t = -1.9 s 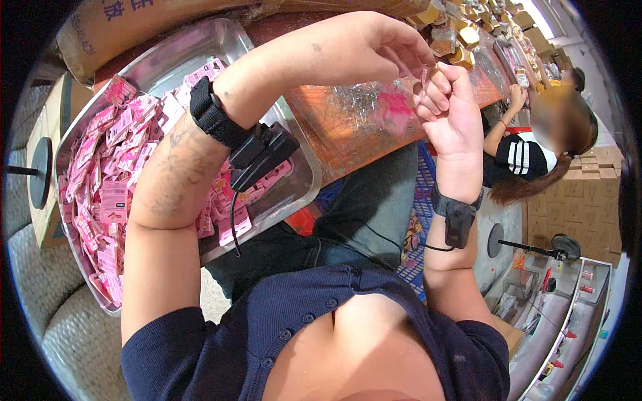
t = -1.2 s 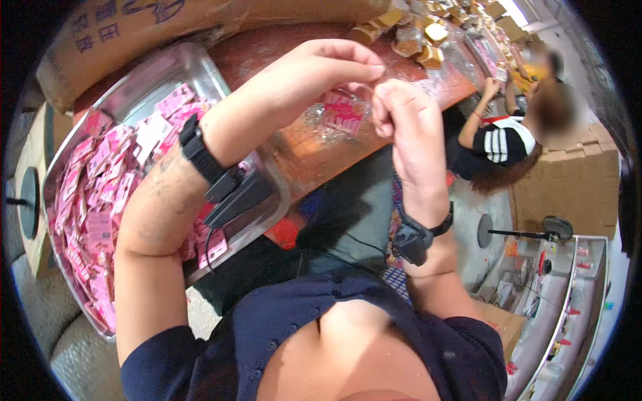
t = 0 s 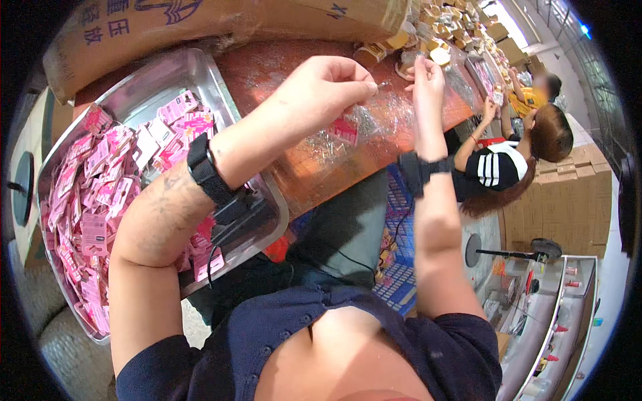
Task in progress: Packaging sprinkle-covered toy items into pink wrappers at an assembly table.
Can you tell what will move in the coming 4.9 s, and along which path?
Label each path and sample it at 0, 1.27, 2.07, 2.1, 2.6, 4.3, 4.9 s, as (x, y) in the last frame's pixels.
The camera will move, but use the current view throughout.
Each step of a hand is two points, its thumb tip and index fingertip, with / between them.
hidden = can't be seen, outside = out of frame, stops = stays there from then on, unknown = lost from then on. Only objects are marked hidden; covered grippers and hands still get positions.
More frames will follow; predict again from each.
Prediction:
sprinkle-covered toy cake: (409, 66) (471, 165) (476, 179) (476, 179) (472, 177) hidden hidden
left hand: (375, 90)/(370, 98) (435, 176)/(421, 177) (436, 177)/(425, 164) (433, 178)/(425, 164) (421, 178)/(423, 163) unknown
right hand: (414, 57)/(415, 63) (423, 166)/(495, 146) (442, 172)/(493, 160) (442, 173)/(491, 161) (439, 176)/(484, 154) (202, 214)/(158, 173) (200, 237)/(176, 232)

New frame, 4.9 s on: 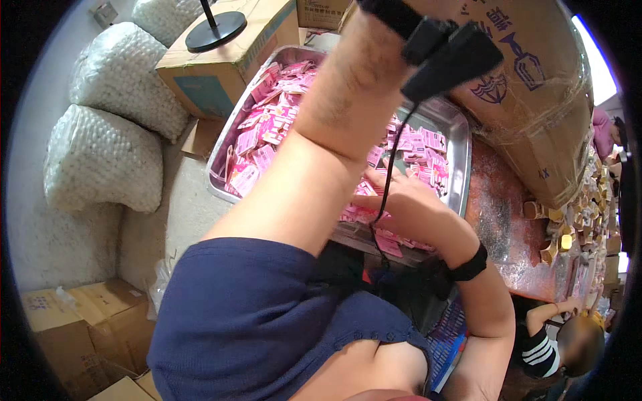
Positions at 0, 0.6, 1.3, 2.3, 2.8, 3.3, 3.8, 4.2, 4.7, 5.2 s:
bunch of pink paper tags: hidden (356, 92) (356, 92) (398, 111) (403, 113) (415, 117) (429, 123) (431, 121) (434, 116) (495, 162)
left hand: (445, 151)/(436, 121) (337, 147)/(339, 80) (322, 68)/(313, 53) (369, 116)/(399, 87) (366, 117)/(394, 96) (386, 122)/(421, 100) (407, 134)/(430, 102) (423, 142)/(425, 104) (422, 125)/(423, 105) (465, 157)/(497, 147)
right hand: (374, 223)/(360, 204) (422, 171)/(411, 160) (499, 267)/(494, 258) (416, 296)/(422, 288) (417, 297)/(424, 291) (417, 295)/(423, 289) (415, 292)/(419, 287) (412, 291)/(418, 288) (412, 291)/(417, 289) (416, 295)/(421, 293)

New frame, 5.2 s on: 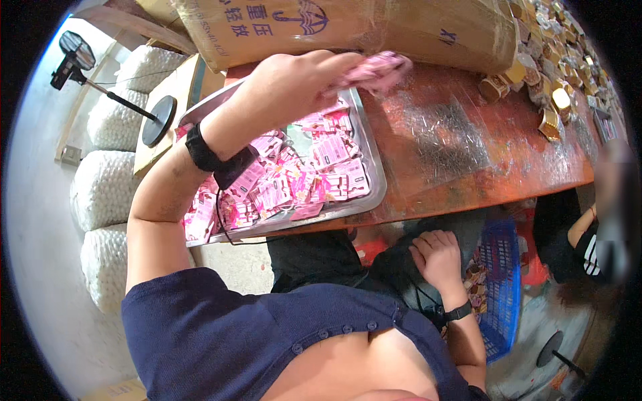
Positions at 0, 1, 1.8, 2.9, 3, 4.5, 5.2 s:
bunch of pink paper tags: (373, 72) (348, 39) (414, 157) (423, 127) stops
left hand: (333, 93)/(356, 58) (341, 71)/(342, 30) (388, 157)/(427, 141) (460, 143)/(459, 129) (456, 146)/(456, 130) (447, 111)/(450, 104) (417, 158)/(435, 130)
right hand: (414, 250)/(419, 246) (484, 165)/(491, 178) (412, 212)/(417, 199) (443, 183)/(449, 181) (444, 183)/(450, 179) (544, 115)/(568, 114) (558, 119)/(568, 118)

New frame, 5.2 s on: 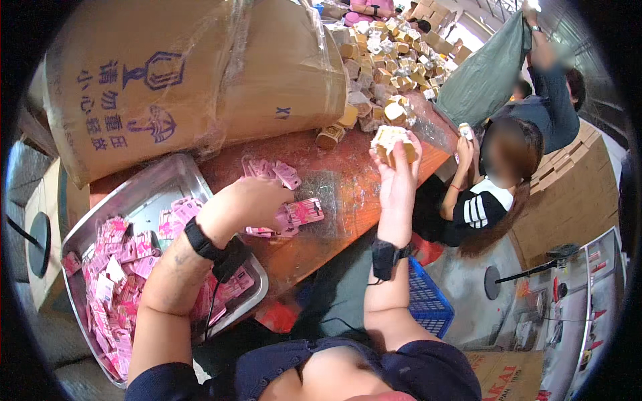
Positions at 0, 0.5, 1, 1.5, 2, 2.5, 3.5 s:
golden toy cake with white topping: (393, 145) (357, 178) (358, 182) (359, 179) (360, 179) (361, 178) (346, 185)
pink paper tag with loop: (305, 212) (305, 212) (305, 212) (298, 211) (305, 175) (311, 172) (328, 177)
left hand: (281, 231)/(288, 199) (292, 237)/(308, 221) (294, 216)/(308, 194) (283, 224)/(301, 198) (292, 190)/(304, 164) (299, 184)/(307, 162) (322, 160)/(328, 161)
right hand: (398, 142)/(409, 133) (340, 189)/(361, 159) (337, 210)/(332, 197) (323, 212)/(324, 203) (326, 206)/(327, 202) (336, 194)/(337, 189) (342, 190)/(347, 187)

